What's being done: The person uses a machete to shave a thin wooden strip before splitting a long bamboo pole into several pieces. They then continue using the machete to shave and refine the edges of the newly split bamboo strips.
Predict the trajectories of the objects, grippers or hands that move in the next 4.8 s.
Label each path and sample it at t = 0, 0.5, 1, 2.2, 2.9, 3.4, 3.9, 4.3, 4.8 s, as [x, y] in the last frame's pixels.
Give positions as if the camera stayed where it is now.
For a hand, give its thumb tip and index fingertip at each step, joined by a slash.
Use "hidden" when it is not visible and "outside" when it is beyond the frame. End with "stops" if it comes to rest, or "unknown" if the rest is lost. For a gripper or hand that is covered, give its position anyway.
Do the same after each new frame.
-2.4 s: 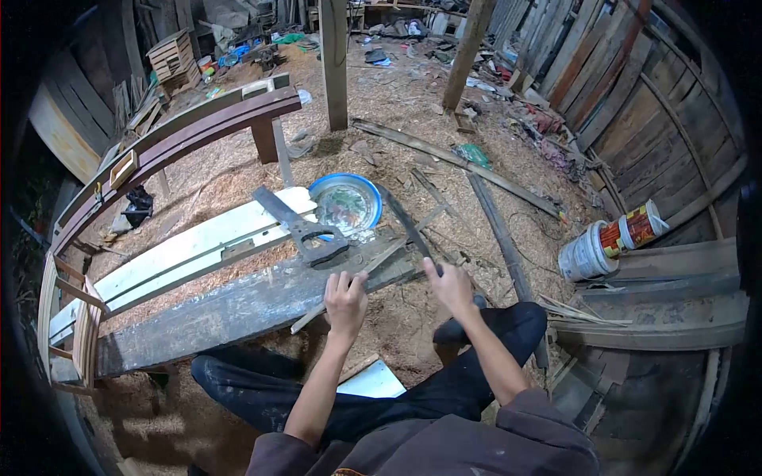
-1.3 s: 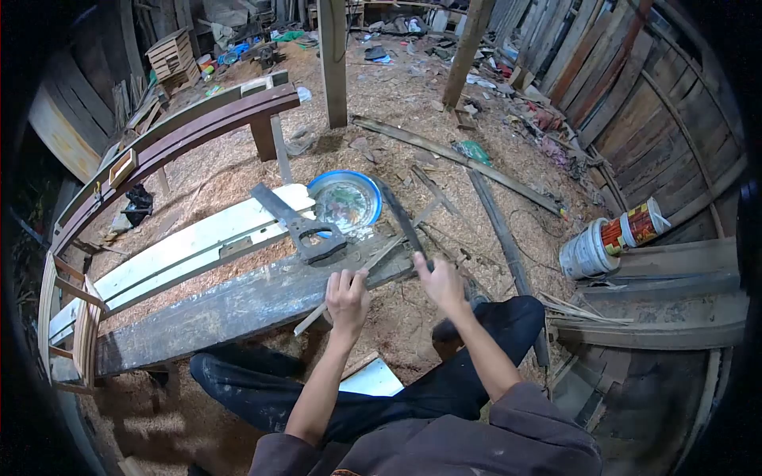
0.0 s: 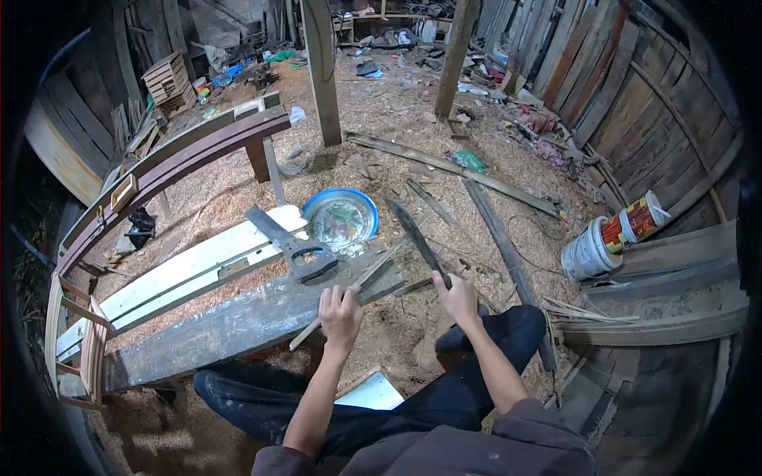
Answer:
long dark machete: [420, 243] [434, 234] [430, 262] [404, 277] [416, 254] [386, 273] [415, 236] [419, 235] [386, 266]
thin bamboo strip: [350, 292] [348, 270] [354, 254] [385, 266] [376, 278] [368, 285] [369, 283] stops
left hand: [351, 298]/[353, 288] [343, 290]/[354, 273] [353, 275]/[365, 262] [377, 288]/[377, 269] [370, 285]/[374, 279] stops
right hand: [436, 269]/[448, 284] [449, 275]/[457, 294] [448, 302]/[456, 318] [431, 311]/[447, 321] [428, 290]/[440, 306] [411, 301]/[426, 314] [427, 271]/[438, 291] [432, 271]/[441, 292] [416, 288]/[431, 301]

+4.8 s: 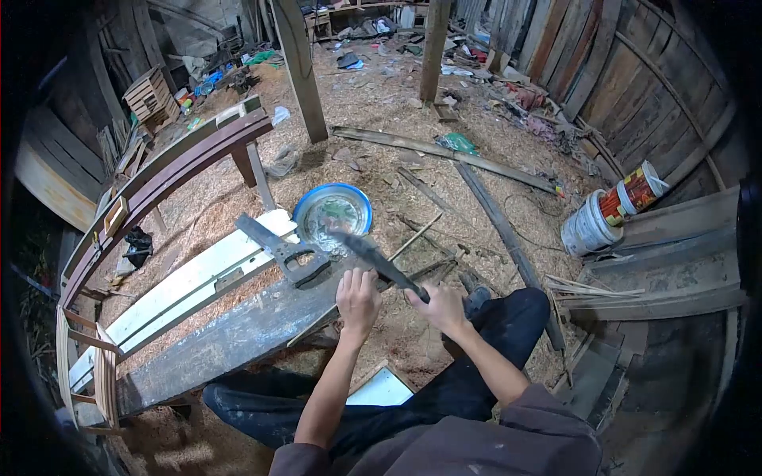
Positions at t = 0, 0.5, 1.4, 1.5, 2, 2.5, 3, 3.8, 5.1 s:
long dark machete: [380, 263] [391, 248] [429, 213] [442, 203] [429, 219] [408, 238] [393, 254] [397, 240] [397, 251]
thin bamboo strip: [367, 278] [369, 280] [376, 275] [377, 273] [377, 274] [379, 276] [375, 281] [382, 274] [381, 280]
left hand: [369, 282]/[372, 277] [375, 278]/[373, 277] [377, 276]/[379, 274] [378, 278]/[380, 276] [379, 275]/[378, 273] [379, 277]/[380, 277] [378, 284]/[384, 277] [384, 282]/[390, 274] [388, 278]/[392, 274]
right hand: [411, 283]/[429, 294] [423, 277]/[443, 286] [446, 243]/[457, 258] [457, 236]/[461, 254] [446, 249]/[456, 265] [433, 265]/[447, 282] [421, 281]/[441, 287] [424, 271]/[441, 283] [425, 281]/[442, 287]

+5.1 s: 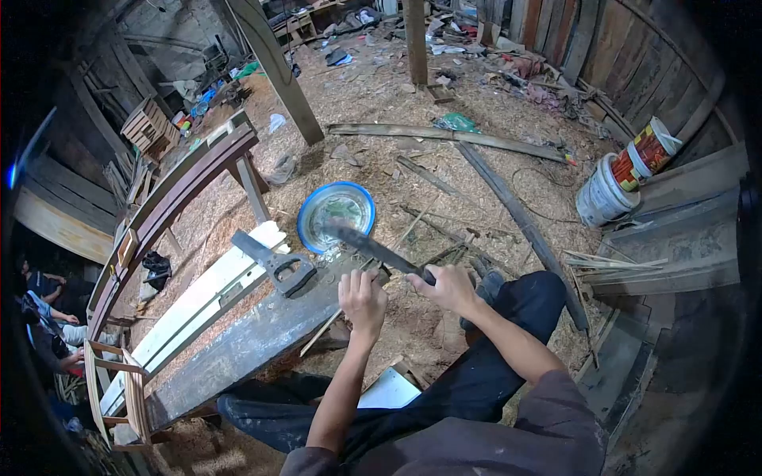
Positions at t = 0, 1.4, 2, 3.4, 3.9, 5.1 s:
long dark machete: [379, 251] [396, 246] [431, 200] [466, 196] [386, 246] [377, 245]
thin bamboo strip: [363, 283] [370, 277] [371, 278] [371, 267] [376, 268] [370, 264]
left hand: [370, 281]/[374, 276] [372, 282]/[377, 274] [375, 280]/[380, 274] [373, 266]/[371, 267] [383, 266]/[375, 267] [375, 260]/[372, 258]
right hand: [409, 280]/[434, 283] [432, 264]/[452, 270] [451, 237]/[464, 253] [473, 228]/[475, 246] [414, 272]/[433, 278] [407, 266]/[429, 277]

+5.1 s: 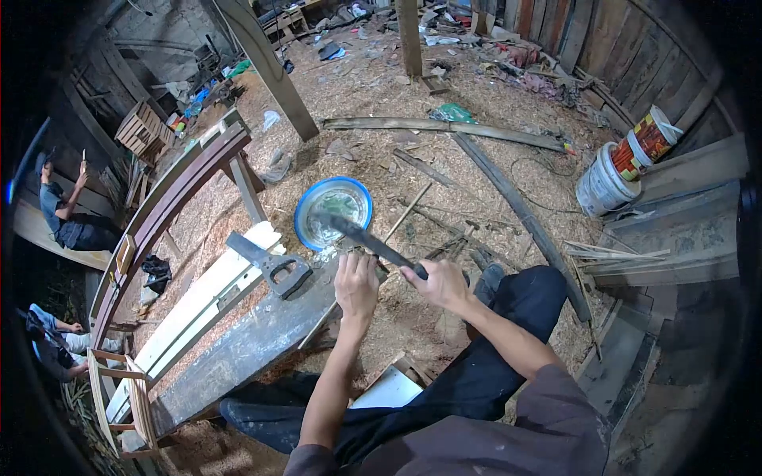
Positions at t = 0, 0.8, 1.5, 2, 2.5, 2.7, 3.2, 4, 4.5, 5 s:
long dark machete: [373, 244] [386, 221] [432, 180] [437, 180] [386, 241] [384, 238] [406, 204] [427, 188] [420, 197] [425, 195]
right hand: [404, 265]/[427, 275] [414, 252]/[438, 261] [441, 224]/[458, 240] [448, 218]/[459, 237] [415, 271]/[439, 276] [417, 262]/[442, 265] [432, 236]/[445, 254] [439, 228]/[453, 244] [436, 231]/[452, 249] [439, 235]/[457, 251]

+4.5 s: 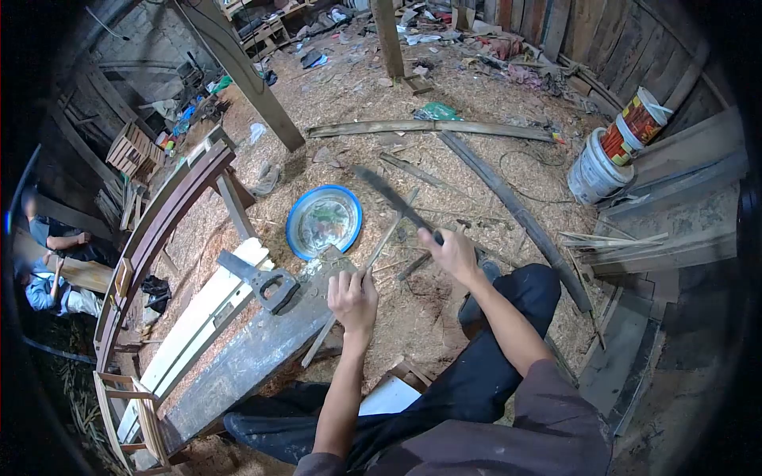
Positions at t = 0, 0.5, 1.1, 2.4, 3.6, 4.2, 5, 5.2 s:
long dark machete: [400, 203] [405, 201] [384, 228] [365, 236] [376, 247] [269, 308] [305, 312] [314, 314]
thin bamboo strip: [361, 278] [361, 277] [362, 279] [342, 290] [303, 265] [244, 320] [297, 331] [307, 320]
left hand: [366, 272]/[363, 274] [367, 272]/[363, 274] [367, 272]/[364, 276] [349, 286]/[340, 282] [308, 265]/[308, 263] [255, 318]/[251, 309] [300, 355]/[296, 333] [301, 360]/[307, 340]
right hand: [418, 238]/[437, 253] [421, 241]/[442, 255] [414, 252]/[443, 263] [398, 266]/[427, 275] [407, 292]/[425, 298] [312, 357]/[343, 352] [340, 341]/[367, 340] [346, 341]/[374, 338]

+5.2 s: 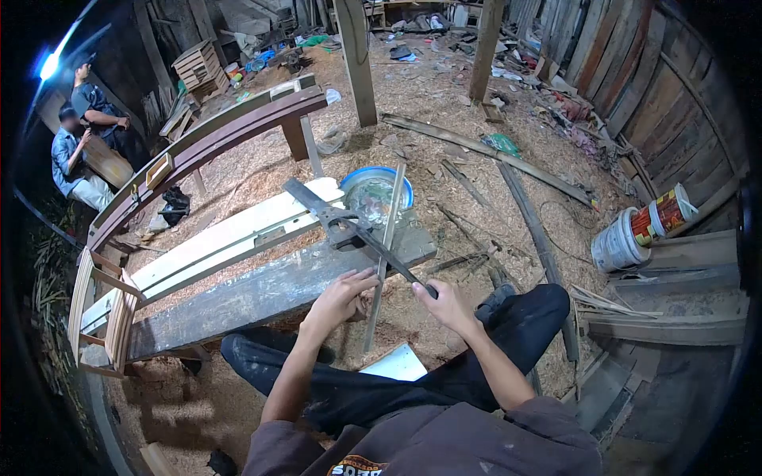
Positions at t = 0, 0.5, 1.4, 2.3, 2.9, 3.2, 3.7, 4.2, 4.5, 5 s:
long dark machete: [389, 256] [402, 250] [420, 238] [416, 234] [430, 213] [443, 200] [437, 214] [474, 182] [489, 180] [535, 177]
thin bamboo strip: [385, 257] [392, 258] [401, 251] [406, 250] [407, 248] [406, 249] [412, 246] [411, 247] [426, 234] [515, 204]
left hand: [361, 293]/[377, 275] [382, 286]/[387, 270] [384, 276]/[400, 258] [385, 274]/[403, 258] [385, 275]/[403, 257] [386, 273]/[403, 256] [391, 273]/[405, 259] [394, 272]/[407, 259] [396, 271]/[410, 258] [504, 228]/[501, 208]
right hand: [414, 286]/[430, 296] [427, 284]/[441, 294] [444, 260]/[463, 272] [442, 254]/[461, 270] [441, 237]/[459, 254] [458, 223]/[471, 247] [458, 237]/[479, 250] [482, 212]/[490, 234] [497, 210]/[495, 227] [540, 203]/[529, 224]

